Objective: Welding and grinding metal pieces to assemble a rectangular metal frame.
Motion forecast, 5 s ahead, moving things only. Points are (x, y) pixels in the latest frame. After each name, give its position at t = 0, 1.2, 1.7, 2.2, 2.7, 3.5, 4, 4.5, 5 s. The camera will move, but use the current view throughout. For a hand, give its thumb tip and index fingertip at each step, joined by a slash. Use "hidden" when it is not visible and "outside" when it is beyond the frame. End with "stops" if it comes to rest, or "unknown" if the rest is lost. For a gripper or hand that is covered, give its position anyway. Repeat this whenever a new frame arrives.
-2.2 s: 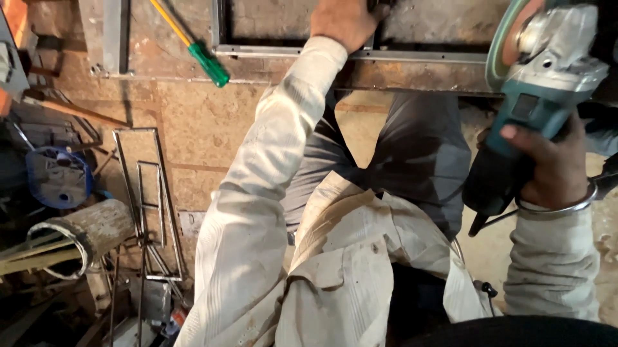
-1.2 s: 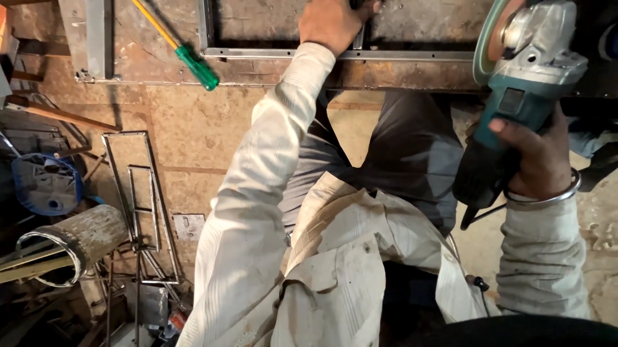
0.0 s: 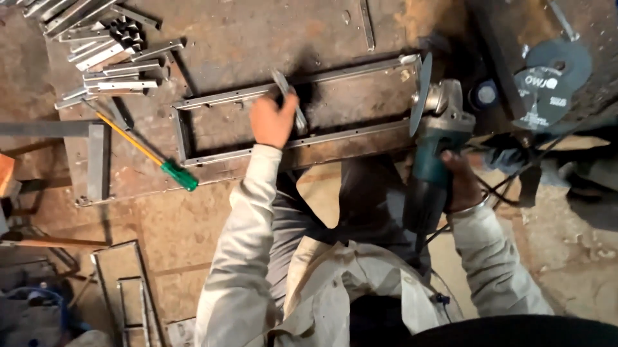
teal angle grinder: (435, 149) (379, 128) (383, 123) (375, 38) (338, 8) (359, 32) stops
short square steel tube with drilled holes: (290, 100) (301, 128) (306, 126) (283, 135) (251, 162) (191, 210) (226, 142) (273, 114) (276, 117)
short square steel tube: hidden hidden hidden hidden hidden (178, 65) (289, 97) (294, 112) (287, 115)
left hand: (296, 92)/(284, 99) (309, 136)/(299, 120) (309, 139)/(299, 124) (292, 143)/(280, 137) (263, 165)/(250, 162) (187, 214)/(200, 209) (233, 146)/(224, 139) (280, 125)/(268, 114) (283, 129)/(273, 114)
right hand: (446, 157)/(421, 143) (379, 159)/(367, 108) (382, 154)/(370, 105) (364, 60)/(366, 36) (341, 30)/(344, 10) (182, 88)/(175, 82) (290, 119)/(288, 106) (290, 126)/(290, 117) (289, 127)/(293, 115)

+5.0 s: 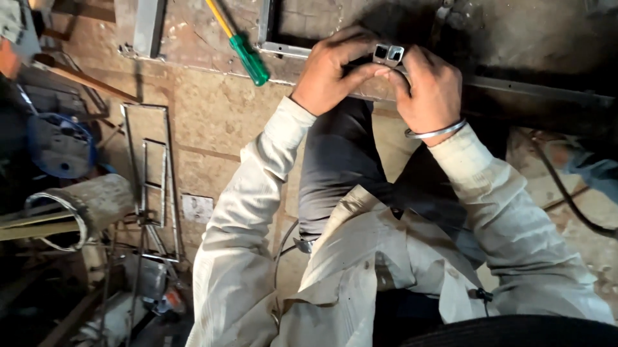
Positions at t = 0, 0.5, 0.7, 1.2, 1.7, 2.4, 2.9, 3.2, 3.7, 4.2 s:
short square steel tube with drilled holes: (380, 54) (378, 56) (379, 57) (380, 57) (388, 53) (389, 49) (384, 48) (381, 47) (364, 54) (392, 74)
short square steel tube: (395, 55) (395, 55) (395, 55) (394, 53) (401, 49) (395, 50) (381, 57) (386, 54) (457, 33) (522, 40)
left hand: (383, 75)/(378, 47) (383, 74)/(381, 45) (380, 73)/(377, 45) (373, 71)/(371, 38) (373, 73)/(368, 41) (368, 72)/(370, 42) unknown
right hand: (388, 72)/(402, 60) (390, 71)/(403, 61) (388, 71)/(400, 59) (382, 73)/(387, 58) (384, 69)/(386, 57) (379, 73)/(382, 63) (378, 70)/(374, 61) (376, 67)/(376, 59) (436, 49)/(456, 35) (509, 73)/(532, 65)

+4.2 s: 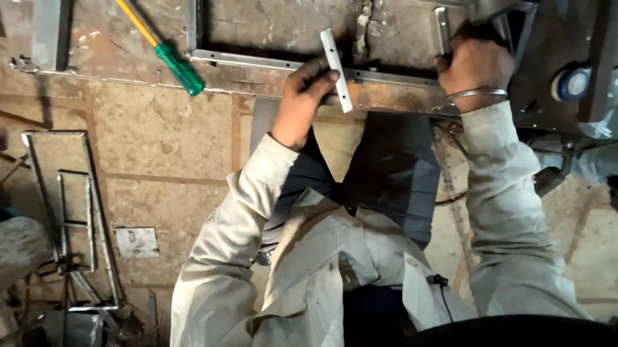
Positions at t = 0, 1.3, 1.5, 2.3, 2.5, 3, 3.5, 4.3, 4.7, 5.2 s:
short square steel tube with drilled holes: (336, 71) (362, 38) (357, 47) (333, 46) (249, 28) (258, 39) stops
short square steel tube: (442, 31) (440, 41) (440, 41) (440, 41) (440, 43) (440, 48) (414, 90) (354, 83) (341, 84) (336, 83)
short rusty square steel tube: hidden hidden hidden hidden hidden hidden hidden (294, 91) (308, 94) (313, 93)
left hand: (332, 75)/(337, 63) (337, 81)/(332, 62) (341, 76)/(331, 64) (332, 42)/(324, 39) (258, 31)/(248, 27) outside unknown
right hand: (436, 62)/(454, 52) (363, 35)/(362, 36) (361, 30)/(364, 33) (344, 42)/(339, 45) (395, 34)/(414, 42) (437, 69)/(449, 61) (417, 94)/(416, 92) (346, 98)/(355, 87) (334, 94)/(338, 85) (324, 96)/(330, 84)

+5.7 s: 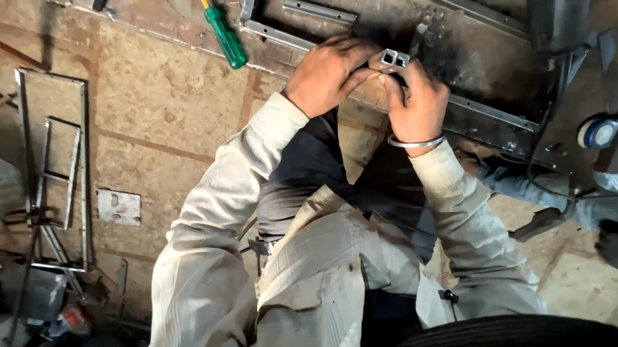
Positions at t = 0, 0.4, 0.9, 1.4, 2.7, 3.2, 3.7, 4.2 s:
short square steel tube: (401, 63) (397, 62) (400, 60) (465, 51) (453, 50) (441, 58) (427, 51) (425, 48)
short rusty square steel tube: (386, 60) (395, 57) (402, 57) outside (368, 13) stops
left hand: (372, 75)/(375, 46) (373, 76)/(369, 48) (374, 74)/(367, 48) (326, 25)/(314, 6) outside (397, 63)/(394, 30) (395, 66)/(396, 38) (393, 65)/(397, 34)
right hand: (384, 76)/(394, 64) (381, 76)/(393, 65) (381, 75)/(395, 66) (429, 67)/(441, 55) (427, 64)/(436, 60) (417, 70)/(426, 60) (402, 64)/(421, 63) (403, 63)/(419, 61)

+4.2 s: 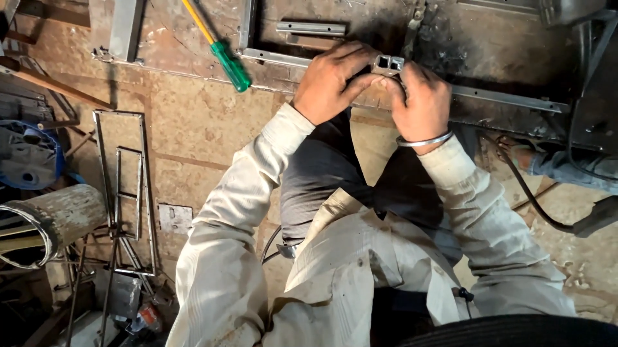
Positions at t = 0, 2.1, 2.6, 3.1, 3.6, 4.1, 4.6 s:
short square steel tube: (395, 66) (367, 35) (369, 53) (363, 51) (366, 53) (380, 44) (379, 45)
short square steel tube: (381, 65) (305, 7) stops
short square steel tube: hidden hidden (338, 45) (339, 44) (320, 29) (269, 28) (256, 35)
right hand: (385, 79)/(401, 75) (362, 54)/(374, 56) (358, 63)/(369, 52) (356, 67)/(372, 67) (357, 65)/(372, 64) (361, 61)/(367, 57) (358, 63)/(362, 58)

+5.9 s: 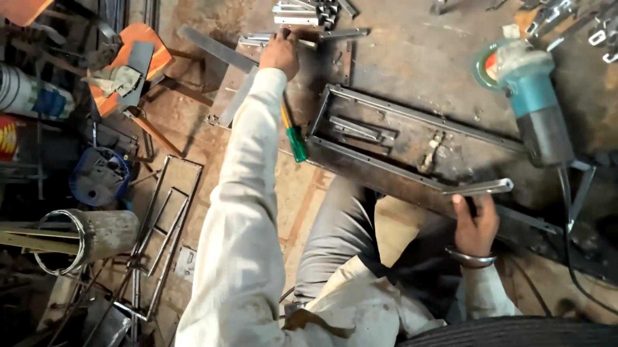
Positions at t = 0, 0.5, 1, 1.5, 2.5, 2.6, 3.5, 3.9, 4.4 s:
short square steel tube: (478, 188) (463, 185) (427, 144) (425, 143) (420, 143) (418, 143) (596, 198) (420, 182) (415, 189)
short shiny square steel tube: (295, 40) (352, 40) (415, 136) (415, 136) (412, 134) (410, 136) (365, 102) stops
left hand: (295, 49)/(297, 33) (349, 61)/(341, 46) (407, 148)/(406, 130) (409, 149)/(410, 132) (408, 149)/(408, 133) (406, 149)/(404, 134) (257, 47)/(218, 18) (386, 173)/(383, 162) (411, 192)/(415, 199)
right hand: (458, 196)/(465, 188) (440, 196)/(447, 189) (419, 155)/(429, 151) (415, 151)/(426, 148) (413, 151)/(422, 147) (412, 151)/(420, 147) (569, 198)/(583, 196) (410, 198)/(406, 186) (423, 205)/(427, 192)

